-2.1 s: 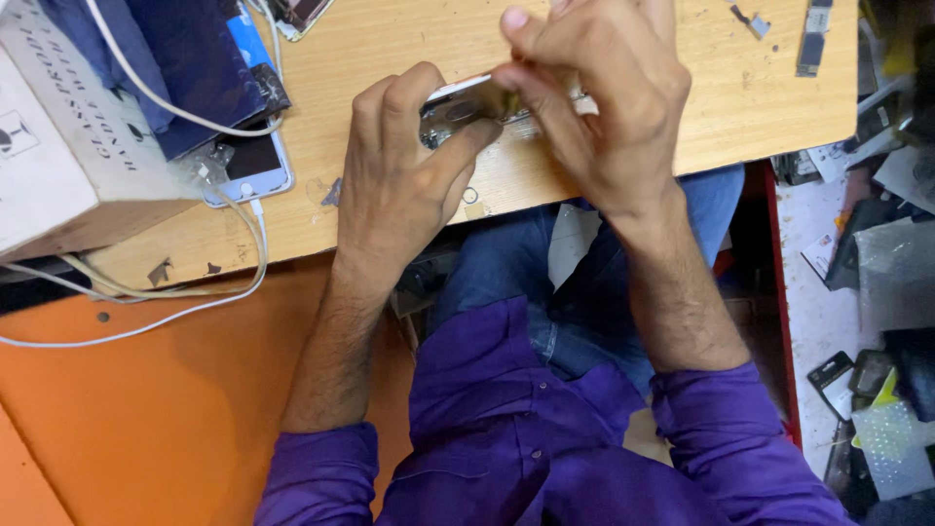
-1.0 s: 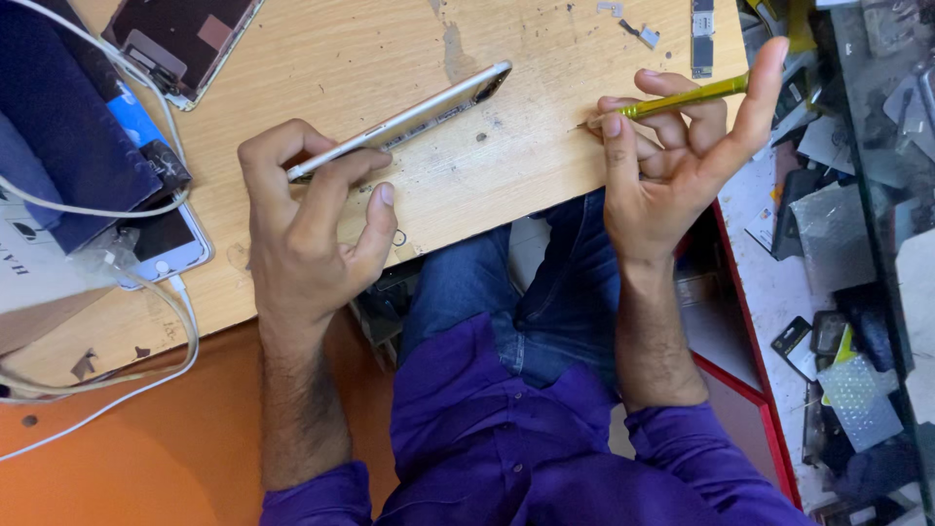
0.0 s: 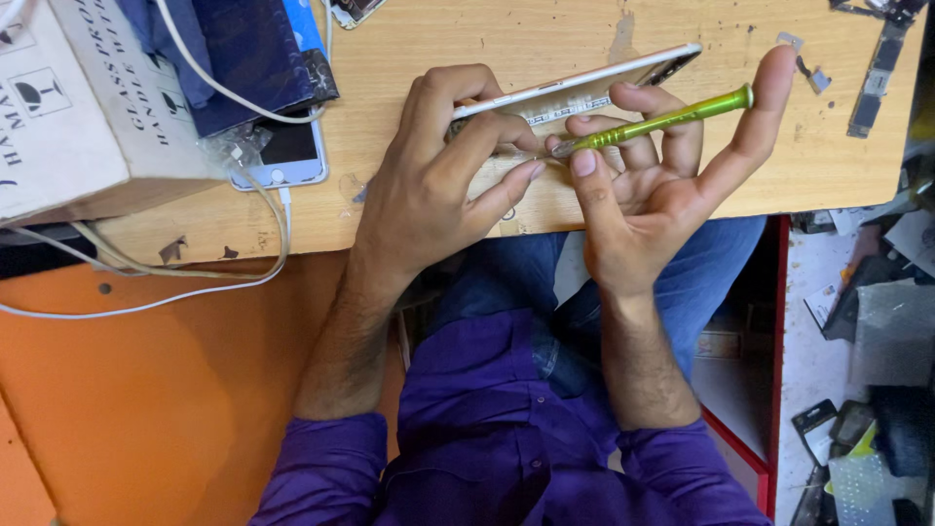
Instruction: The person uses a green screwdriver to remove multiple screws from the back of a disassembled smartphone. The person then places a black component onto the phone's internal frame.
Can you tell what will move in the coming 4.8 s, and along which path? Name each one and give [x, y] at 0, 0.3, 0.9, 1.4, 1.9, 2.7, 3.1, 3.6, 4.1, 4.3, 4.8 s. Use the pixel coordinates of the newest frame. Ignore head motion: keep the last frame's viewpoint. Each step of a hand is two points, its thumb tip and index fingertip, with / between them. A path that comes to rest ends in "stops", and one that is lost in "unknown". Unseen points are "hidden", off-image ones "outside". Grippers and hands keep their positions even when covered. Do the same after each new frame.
silver smartphone back housing: [570, 95] [576, 90] [579, 89] [580, 90] [587, 94] [557, 109] [540, 113] [541, 115] [539, 112] [535, 111] [530, 117]
green screwdriver: [652, 124] [654, 126] [656, 131] [668, 110] [636, 108] [562, 113] [574, 100] [575, 97] [566, 93] [574, 91] [560, 93]
left hand: [537, 169]/[521, 140] [537, 164]/[521, 143] [539, 163]/[520, 145] [493, 149]/[536, 107] [487, 153]/[532, 93] [496, 144]/[512, 88] [501, 142]/[476, 79] [500, 140]/[471, 75] [501, 136]/[473, 81] stops
right hand: [582, 145]/[783, 89] [583, 143]/[782, 96] [584, 146]/[784, 110] [593, 123]/[820, 74] [572, 126]/[707, 89] [567, 102]/[588, 74] [538, 92]/[581, 56] [566, 88]/[604, 59] [545, 98]/[600, 58] [543, 95]/[592, 60] [554, 101]/[583, 65]

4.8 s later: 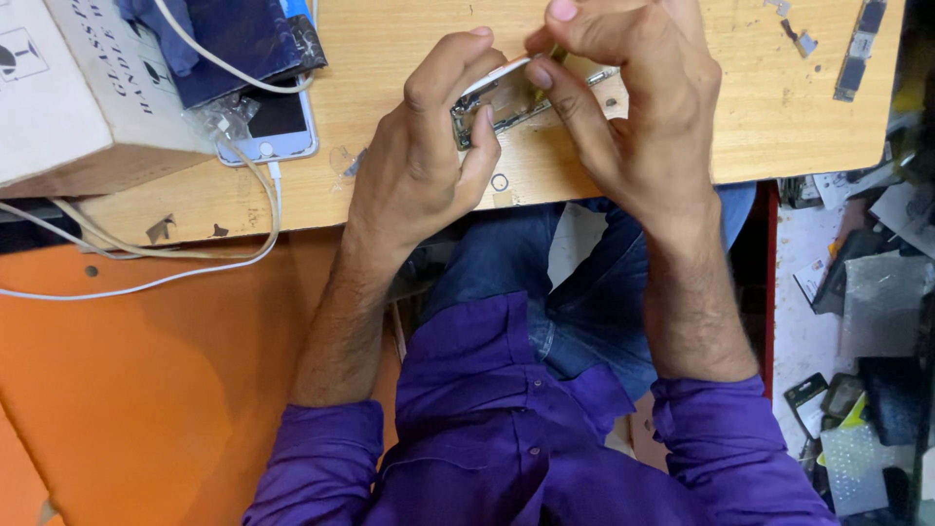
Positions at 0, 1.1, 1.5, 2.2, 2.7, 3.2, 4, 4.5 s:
silver smartphone back housing: [523, 91] [564, 106] [562, 122] [591, 120] stops
green screwdriver: [552, 61] [697, 152] [713, 189] [804, 271] [797, 282] [829, 283] outside outside
left hand: [492, 114]/[463, 51] [494, 130]/[523, 60] [501, 138]/[530, 73] [547, 204]/[557, 69] [531, 189]/[576, 29] outside outside outside
right hand: [546, 72]/[575, 30] [634, 168]/[660, 145] [660, 197]/[687, 181] [801, 245]/[801, 244] [790, 258]/[799, 257] [818, 253]/[823, 248] outside [912, 3]/outside

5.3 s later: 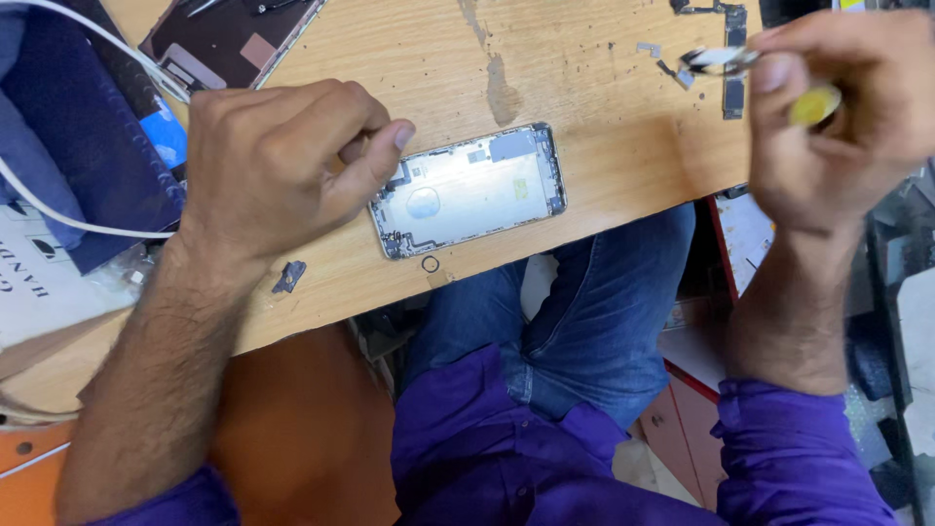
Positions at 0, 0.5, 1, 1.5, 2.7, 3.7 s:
green screwdriver: [815, 108] [634, 161] [601, 156] [593, 147] [561, 220] [572, 217]
black flex cable component: [716, 60] [544, 148] [538, 166] [525, 159] [519, 149] [519, 149]
left hand: [398, 129]/[364, 149] [420, 164]/[392, 157] [450, 249]/[444, 156] [444, 259]/[451, 163] [455, 256]/[462, 163] [451, 255]/[459, 164]
right hand: [790, 67]/[784, 73] [578, 161]/[583, 134] [556, 168]/[554, 150] [544, 174]/[550, 137] [537, 206]/[545, 186] [534, 189]/[561, 194]

